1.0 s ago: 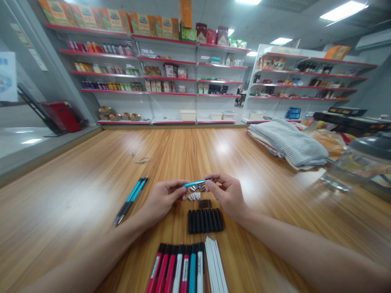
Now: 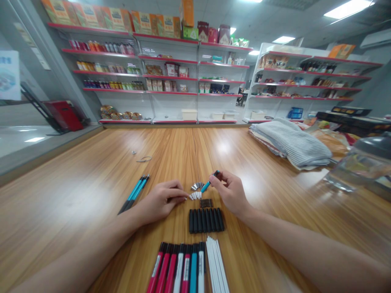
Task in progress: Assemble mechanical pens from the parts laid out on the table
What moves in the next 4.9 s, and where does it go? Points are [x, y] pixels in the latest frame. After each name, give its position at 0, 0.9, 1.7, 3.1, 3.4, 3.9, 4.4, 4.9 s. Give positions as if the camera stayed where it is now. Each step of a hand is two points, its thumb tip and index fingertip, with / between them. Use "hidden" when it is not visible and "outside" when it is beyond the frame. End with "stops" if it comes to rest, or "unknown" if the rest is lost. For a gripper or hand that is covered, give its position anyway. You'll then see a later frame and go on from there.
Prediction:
turquoise pen barrel: [209, 183] [208, 185] [207, 186] [201, 191] [166, 221] [137, 263] [139, 285] [140, 286]
left hand: [184, 197]/[191, 198] [186, 198]/[188, 200] [188, 198]/[188, 200] [197, 199]/[203, 186] [174, 216]/[183, 205] [154, 240]/[157, 233] [157, 247]/[158, 246] [156, 244]/[159, 245]
right hand: [212, 177]/[211, 181] [210, 179]/[211, 185] [209, 179]/[210, 185] [201, 196]/[202, 201] [209, 183]/[205, 190] [208, 184]/[204, 191] [207, 185]/[205, 192] [207, 188]/[205, 195]

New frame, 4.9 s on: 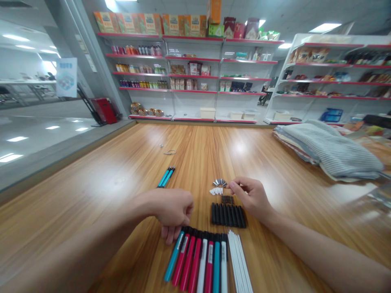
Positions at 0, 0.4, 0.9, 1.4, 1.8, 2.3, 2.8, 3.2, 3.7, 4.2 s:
turquoise pen: [167, 180] [167, 180] [167, 180] [167, 180] [156, 198] [169, 183] [224, 189] [210, 200] [212, 180] [214, 185]
black pen grip: hidden hidden hidden hidden hidden [162, 196] [178, 202] [198, 209] [226, 183] [225, 185]
silver cone pen tip: hidden hidden hidden hidden hidden [158, 201] [172, 207] [189, 214] hidden hidden
left hand: [185, 226]/[187, 227] [186, 228]/[188, 228] [191, 232]/[186, 229] [194, 233]/[185, 232] [177, 184]/[169, 187] [174, 179]/[167, 183] [212, 190]/[212, 188] [209, 203]/[220, 201] [207, 184]/[210, 178] [210, 188]/[213, 186]
right hand: [232, 185]/[229, 192] [230, 245]/[222, 244] [231, 252]/[224, 252] [231, 248]/[228, 251] [231, 228]/[229, 228] [231, 202]/[229, 202] [229, 195]/[223, 189] [229, 188]/[225, 182] [231, 186]/[236, 195] [231, 188]/[238, 198]

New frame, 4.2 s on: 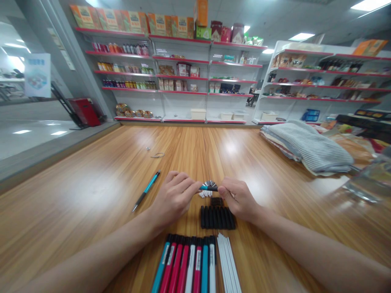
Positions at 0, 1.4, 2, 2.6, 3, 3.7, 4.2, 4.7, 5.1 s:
turquoise pen: [202, 188] [204, 192] [205, 193] [205, 193] [206, 194] [198, 184] [196, 185] stops
black pen grip: [212, 188] [209, 193] [209, 194] [209, 194] [209, 195] [199, 184] [197, 184] stops
silver cone pen tip: hidden hidden hidden hidden hidden [220, 181] [220, 181] [220, 187] [217, 189]
left hand: [198, 192]/[201, 189] [204, 195]/[203, 195] [205, 195]/[204, 195] [205, 195]/[203, 198] [204, 196]/[202, 199] [195, 188]/[193, 191] [193, 188]/[190, 190] stops
right hand: [219, 189]/[227, 200] [216, 195]/[221, 205] [215, 195]/[220, 204] [215, 195]/[220, 203] [215, 196]/[220, 202] [223, 180]/[222, 185] [223, 182]/[221, 184] [224, 184]/[221, 183] [224, 190]/[222, 191]

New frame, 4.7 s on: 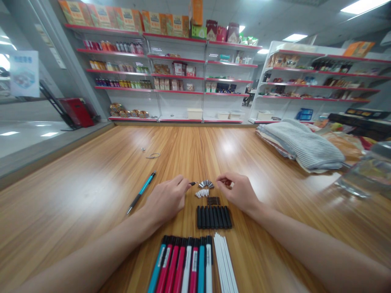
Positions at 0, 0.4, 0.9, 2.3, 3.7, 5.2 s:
turquoise pen: [190, 185] [189, 184] [190, 185] [190, 184] [189, 184] [201, 195]
black pen grip: [192, 184] [191, 184] [191, 184] [191, 183] [191, 184] [211, 194]
left hand: [188, 187]/[185, 191] [188, 188]/[185, 191] [188, 187]/[184, 191] [187, 187]/[184, 190] [188, 187]/[185, 190] [194, 198]/[195, 202]
right hand: [220, 183]/[217, 182] [221, 190]/[218, 190] [220, 191]/[218, 191] [215, 189]/[220, 192] [223, 200]/[228, 201] [212, 197]/[209, 195]

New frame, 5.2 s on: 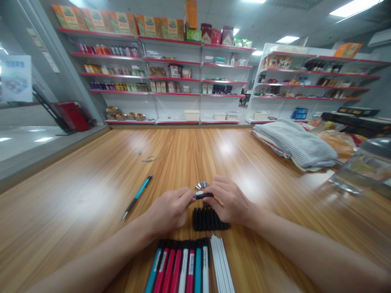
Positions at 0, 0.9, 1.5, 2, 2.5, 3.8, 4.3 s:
black pen grip: [207, 195] [202, 194] [201, 194] [201, 194] [207, 191] [215, 192] [218, 190]
left hand: [190, 200]/[191, 204] [197, 200]/[197, 198] [195, 199]/[196, 198] [199, 200]/[192, 200] [196, 198]/[191, 199] [194, 197]/[184, 201] [194, 198]/[186, 202]

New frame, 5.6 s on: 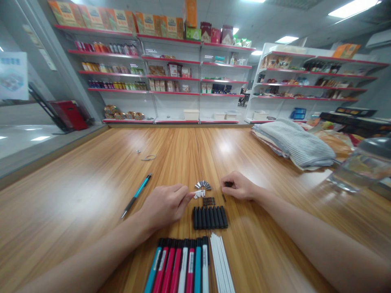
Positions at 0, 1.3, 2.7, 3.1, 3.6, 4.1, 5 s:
black pen grip: [228, 184] [227, 188] hidden [236, 215] [216, 199] [205, 208] [186, 223]
small metal spring: [224, 197] [216, 199] stops
white pen refill: [195, 192] [194, 191] [197, 198] [198, 193] [197, 193] [195, 191] [187, 206]
left hand: [192, 196]/[184, 200] [191, 195]/[182, 200] [199, 202]/[195, 193] [196, 196]/[187, 200] [196, 197]/[191, 200] [201, 193]/[196, 210] [193, 209]/[178, 223]
right hand: [224, 191]/[227, 193] [218, 200]/[221, 197] [223, 180]/[227, 185] [231, 207]/[240, 213] [215, 198]/[225, 209] [198, 201]/[205, 207] [218, 178]/[223, 191]

